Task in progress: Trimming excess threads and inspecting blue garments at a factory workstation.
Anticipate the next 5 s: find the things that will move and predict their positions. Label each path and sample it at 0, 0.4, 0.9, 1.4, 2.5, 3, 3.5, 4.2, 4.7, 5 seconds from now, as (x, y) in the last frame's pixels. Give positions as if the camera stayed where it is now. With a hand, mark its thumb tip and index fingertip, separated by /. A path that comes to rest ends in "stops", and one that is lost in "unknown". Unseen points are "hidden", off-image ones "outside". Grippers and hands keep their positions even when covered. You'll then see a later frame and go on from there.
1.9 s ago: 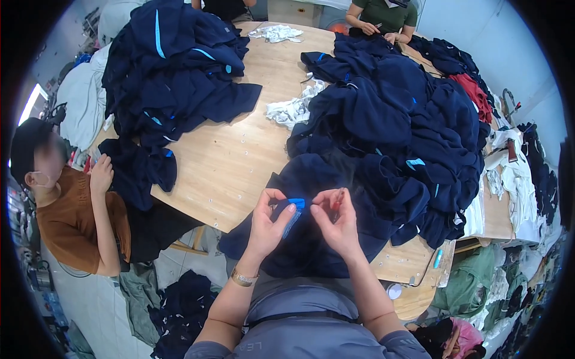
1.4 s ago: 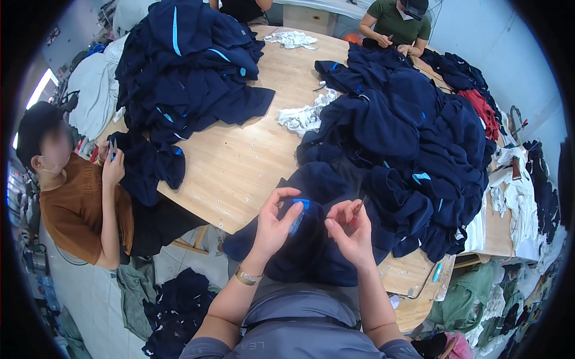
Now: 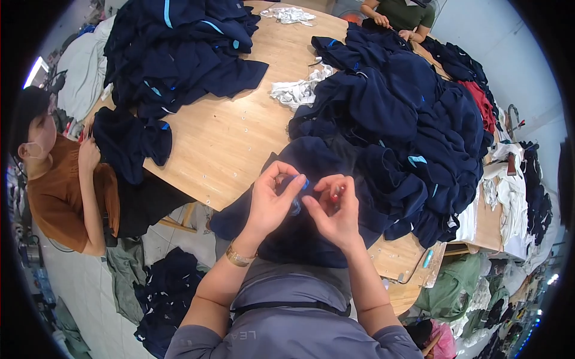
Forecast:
red thread snips: (338, 192) (357, 179) (362, 184) (320, 197) (328, 208) (327, 199) (332, 191) (328, 215) (324, 198) (329, 196)
left hand: (302, 179)/(298, 176) (299, 186)/(294, 183) (292, 180)/(288, 177) (291, 178)/(287, 175) (298, 182)/(294, 179) (295, 181)/(291, 178) (301, 186)/(296, 182) (295, 180)/(289, 169) stops
right hand: (308, 198)/(326, 191) (329, 184)/(338, 189) (330, 189)/(344, 193) (312, 206)/(329, 201) (315, 199)/(314, 192) (317, 205)/(332, 200) (321, 197)/(334, 195) (313, 216)/(319, 207) (314, 204)/(332, 200) (316, 204)/(332, 199)

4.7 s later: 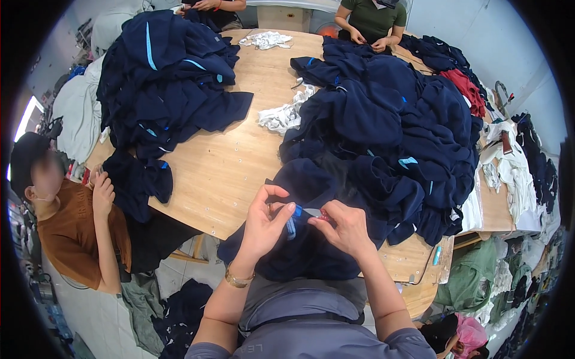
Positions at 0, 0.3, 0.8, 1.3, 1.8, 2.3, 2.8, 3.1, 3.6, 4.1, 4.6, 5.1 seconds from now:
red thread snips: (319, 215) (323, 212) (317, 218) (324, 210) (328, 200) (320, 212) (315, 215) (314, 216) (315, 217) (322, 217) (316, 220) (317, 221)
left hand: (292, 205)/(285, 195) (291, 204)/(283, 193) (290, 203)/(283, 194) (297, 213)/(290, 202) (304, 220)/(307, 204) (299, 214)/(299, 199) (303, 220)/(300, 196) (303, 221)/(297, 193) (303, 221)/(297, 192) (299, 220)/(291, 189) (301, 224)/(295, 190) (303, 225)/(297, 189)
right hand: (309, 222)/(327, 216) (311, 222)/(326, 215) (305, 228)/(325, 219) (314, 219)/(327, 215) (309, 210)/(311, 208) (315, 221)/(323, 216) (307, 226)/(323, 221) (307, 226)/(324, 222) (308, 226)/(326, 222) (314, 227)/(330, 219) (309, 230)/(326, 221) (310, 230)/(327, 223)

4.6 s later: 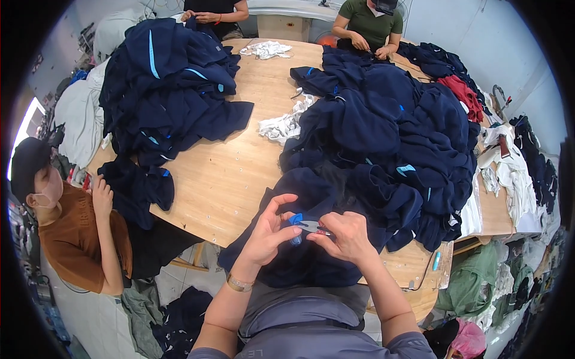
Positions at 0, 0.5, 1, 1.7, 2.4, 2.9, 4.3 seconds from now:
navy garment with blue neck label: (304, 244) (304, 246) (309, 236) (307, 236) (303, 236) (306, 239) (230, 264)
red thread snips: (316, 228) (317, 229) (337, 204) (335, 210) (319, 249) (322, 221) hidden
left hand: (301, 232)/(296, 199) (304, 233)/(297, 198) (300, 228)/(293, 192) (302, 223)/(294, 193) (298, 212)/(291, 199) (297, 211)/(291, 198) (274, 205)/(261, 195)
right hand: (309, 237)/(325, 229) (310, 238)/(326, 231) (330, 211)/(330, 204) (318, 215)/(317, 207) (312, 239)/(314, 235) (314, 230)/(330, 228) (283, 190)/(289, 187)

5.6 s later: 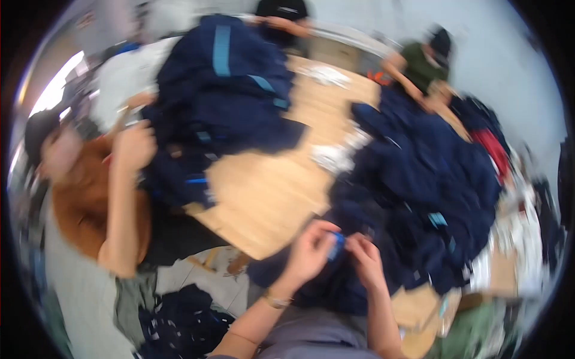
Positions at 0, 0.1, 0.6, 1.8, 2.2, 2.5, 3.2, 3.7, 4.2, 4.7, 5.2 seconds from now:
navy garment with blue neck label: (331, 267) (347, 261) (360, 261) (361, 263) (357, 265) (359, 255) (353, 265) (354, 264) (348, 259) (358, 263) (361, 264)
red thread snips: hidden (381, 237) (395, 252) (395, 249) (370, 261) (368, 278) (369, 253) (374, 249) (394, 236) (400, 237) (393, 240)
left hand: (337, 235)/(339, 229) (337, 232)/(337, 221) (341, 253)/(354, 259) (344, 238)/(350, 240) (351, 243)/(354, 243) (349, 242)/(351, 242) (343, 239)/(352, 242) (343, 239)/(350, 240) (337, 244)/(344, 248) (358, 253)/(362, 237) (363, 249)/(358, 245)
right hand: (357, 239)/(351, 244) (366, 239)/(359, 244) (383, 252)/(375, 258) (381, 251)/(380, 252) (363, 253)/(369, 245) (348, 273)/(357, 263) (360, 256)/(370, 259) (367, 251)/(372, 257) (372, 242)/(383, 246) (382, 241)/(388, 245) (375, 246)/(381, 249)

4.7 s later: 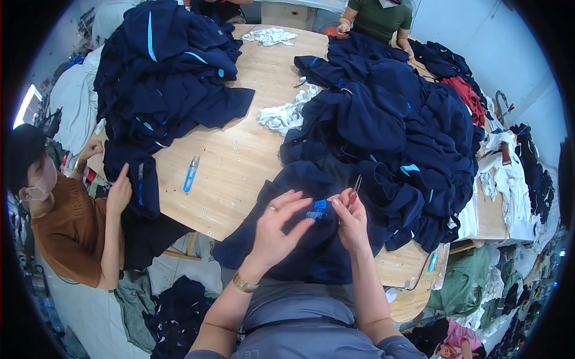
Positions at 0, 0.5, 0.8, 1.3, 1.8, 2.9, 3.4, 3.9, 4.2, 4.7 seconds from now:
navy garment with blue neck label: (313, 229) (313, 230) (313, 229) (308, 234) (309, 237) (311, 229) (307, 224) (309, 224) (300, 227) (297, 225)
red thread snips: (355, 191) (346, 196) (334, 202) (324, 217) (323, 221) (381, 194) (374, 192) (366, 203) (324, 206) (307, 261)
left hand: (308, 219)/(306, 200) (311, 213)/(306, 209) (309, 215)/(303, 210) (310, 224)/(308, 216) (311, 228)/(314, 219) (269, 218)/(267, 205) (265, 217)/(263, 234) (267, 207)/(273, 226) (272, 213)/(280, 222) (266, 217)/(273, 222)
right hand: (334, 199)/(344, 203) (325, 206)/(334, 209) (326, 210)/(335, 212) (322, 226)/(339, 219) (319, 229)/(336, 222) (364, 183)/(375, 190) (358, 190)/(367, 194) (358, 201)/(364, 199) (324, 215)/(327, 206) (311, 264)/(311, 257)

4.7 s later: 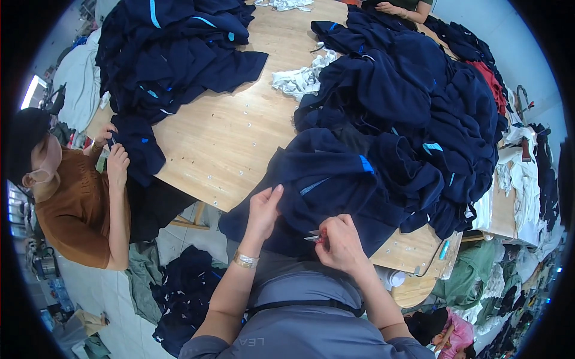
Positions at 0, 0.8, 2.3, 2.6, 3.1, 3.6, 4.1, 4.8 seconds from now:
navy garment with blue neck label: (310, 197) (315, 192) (321, 190) (321, 189) (321, 190) (322, 190) (323, 196) (328, 201)
red thread snips: (319, 237) (337, 211) (322, 211) (326, 210) (322, 210) (344, 207) (361, 195) (371, 199)
left hand: (278, 187)/(285, 193) (307, 210)/(316, 203) (295, 202)/(308, 199) (294, 201)/(309, 200) (293, 205)/(309, 208) (294, 199)/(313, 197) (302, 202)/(306, 192) (316, 183)/(312, 183)
right hand: (322, 241)/(324, 234) (320, 212)/(330, 204) (312, 216)/(324, 217) (315, 214)/(327, 217) (311, 216)/(327, 216) (323, 206)/(336, 204) (338, 198)/(347, 204) (360, 199)/(367, 201)

